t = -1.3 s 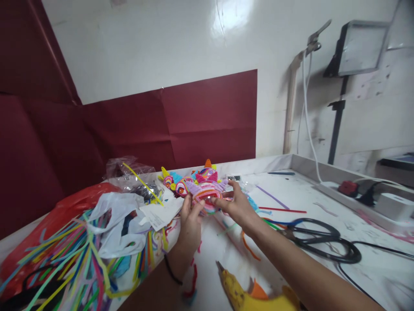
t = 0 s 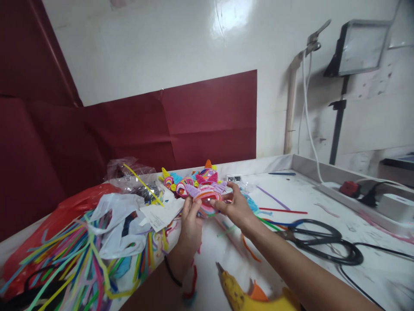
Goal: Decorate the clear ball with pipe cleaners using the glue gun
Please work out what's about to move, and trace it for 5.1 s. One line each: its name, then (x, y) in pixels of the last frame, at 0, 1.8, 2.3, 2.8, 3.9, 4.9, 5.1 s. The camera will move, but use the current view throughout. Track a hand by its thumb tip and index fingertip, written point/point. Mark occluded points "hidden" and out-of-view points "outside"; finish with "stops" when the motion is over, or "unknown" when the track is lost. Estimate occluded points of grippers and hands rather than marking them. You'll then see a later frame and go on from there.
clear ball decorated with pink and purple pipe cleaners: (208, 198) (206, 200) (209, 205) (222, 210) (225, 213) stops
yellow glue gun: (249, 299) (249, 299) (269, 266) (285, 239) hidden (277, 236) (278, 236)
left hand: (202, 200)/(200, 197) (206, 206)/(196, 196) (210, 210)/(201, 195) (229, 225)/(215, 197) (235, 231)/(221, 201) (232, 228)/(223, 202) (233, 228)/(221, 203)

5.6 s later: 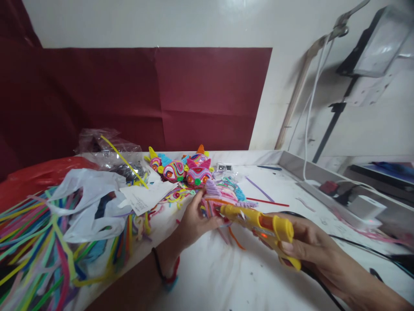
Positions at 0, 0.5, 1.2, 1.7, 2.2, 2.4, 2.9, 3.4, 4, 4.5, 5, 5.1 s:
clear ball decorated with pink and purple pipe cleaners: (217, 200) (217, 200) (217, 199) (212, 196) (210, 192) (212, 193) (216, 198) (215, 203) (214, 207) stops
yellow glue gun: (262, 225) (265, 228) (275, 230) (253, 265) (227, 304) outside stops
left hand: (225, 219)/(214, 189) (225, 218)/(214, 190) (225, 216)/(218, 193) (207, 199)/(199, 182) (204, 192)/(200, 177) (207, 195)/(203, 180) (214, 204)/(206, 189) (211, 208)/(202, 200) (210, 211)/(202, 201) (215, 217)/(213, 202) (212, 220)/(211, 206) (214, 219)/(213, 203)
right hand: (278, 247)/(261, 233) (282, 248)/(263, 231) (289, 256)/(271, 223) unknown

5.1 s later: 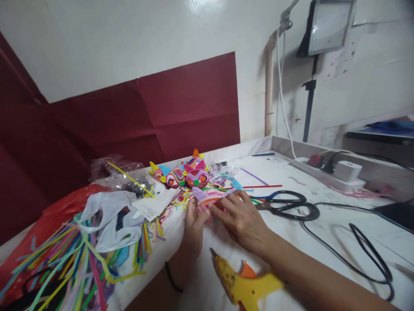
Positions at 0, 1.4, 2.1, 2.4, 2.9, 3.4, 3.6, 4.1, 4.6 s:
clear ball decorated with pink and purple pipe cleaners: (210, 202) (201, 201) (206, 202) (207, 201) (207, 201) (207, 202) (207, 202) (209, 203) (208, 205)
left hand: (209, 210)/(206, 197) (208, 212)/(201, 197) (203, 205)/(197, 192) (203, 205)/(197, 193) (200, 205)/(194, 193) (199, 203)/(196, 194) (199, 204)/(196, 195) (198, 204)/(197, 196) (198, 204)/(199, 197)
right hand: (220, 212)/(211, 210) (204, 215)/(214, 213) (218, 199)/(219, 185) (213, 207)/(223, 187) (207, 207)/(220, 188) (207, 208)/(218, 190) (207, 207)/(219, 189) stops

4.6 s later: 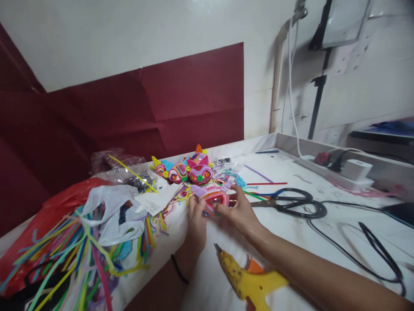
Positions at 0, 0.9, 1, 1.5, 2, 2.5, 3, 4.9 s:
left hand: (203, 199)/(204, 192) (207, 198)/(204, 191) (207, 198)/(204, 192) (209, 200)/(206, 193) (211, 199)/(206, 193) (212, 201)/(207, 198) stops
right hand: (213, 203)/(226, 186) (217, 196)/(226, 188) (218, 196)/(227, 188) (218, 197)/(230, 190) (224, 198)/(234, 189) (221, 201)/(234, 192) (221, 200)/(231, 195) unknown

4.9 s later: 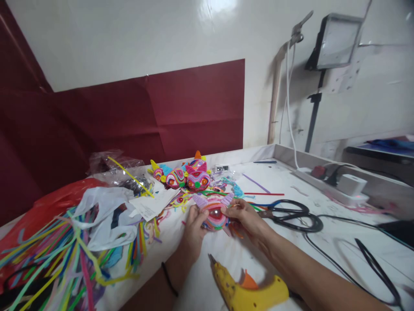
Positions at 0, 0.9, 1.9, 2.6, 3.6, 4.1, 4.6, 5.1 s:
left hand: (210, 210)/(206, 206) (206, 208)/(203, 208) (209, 210)/(204, 206) (215, 215)/(207, 207) (215, 215)/(203, 202) (216, 217)/(204, 205) (213, 212)/(204, 202) (216, 216)/(203, 200)

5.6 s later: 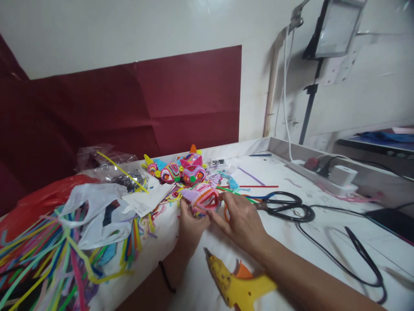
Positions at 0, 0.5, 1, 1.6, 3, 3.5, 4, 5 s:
clear ball decorated with pink and purple pipe cleaners: (204, 200) (204, 199) (204, 199) (203, 199) (208, 203) (212, 205) (205, 201) (202, 211)
left hand: (211, 210)/(193, 196) (212, 210)/(194, 196) (215, 212)/(194, 196) (212, 211)/(192, 197) (210, 209)/(198, 196) (213, 212)/(201, 195) (209, 208)/(192, 194) (207, 205)/(194, 191)
right hand: (210, 208)/(218, 205) (212, 207)/(217, 206) (215, 205)/(213, 207) (217, 203)/(212, 207) (225, 189)/(226, 193) (224, 187)/(226, 190) (217, 203)/(222, 202) (215, 211)/(216, 211)

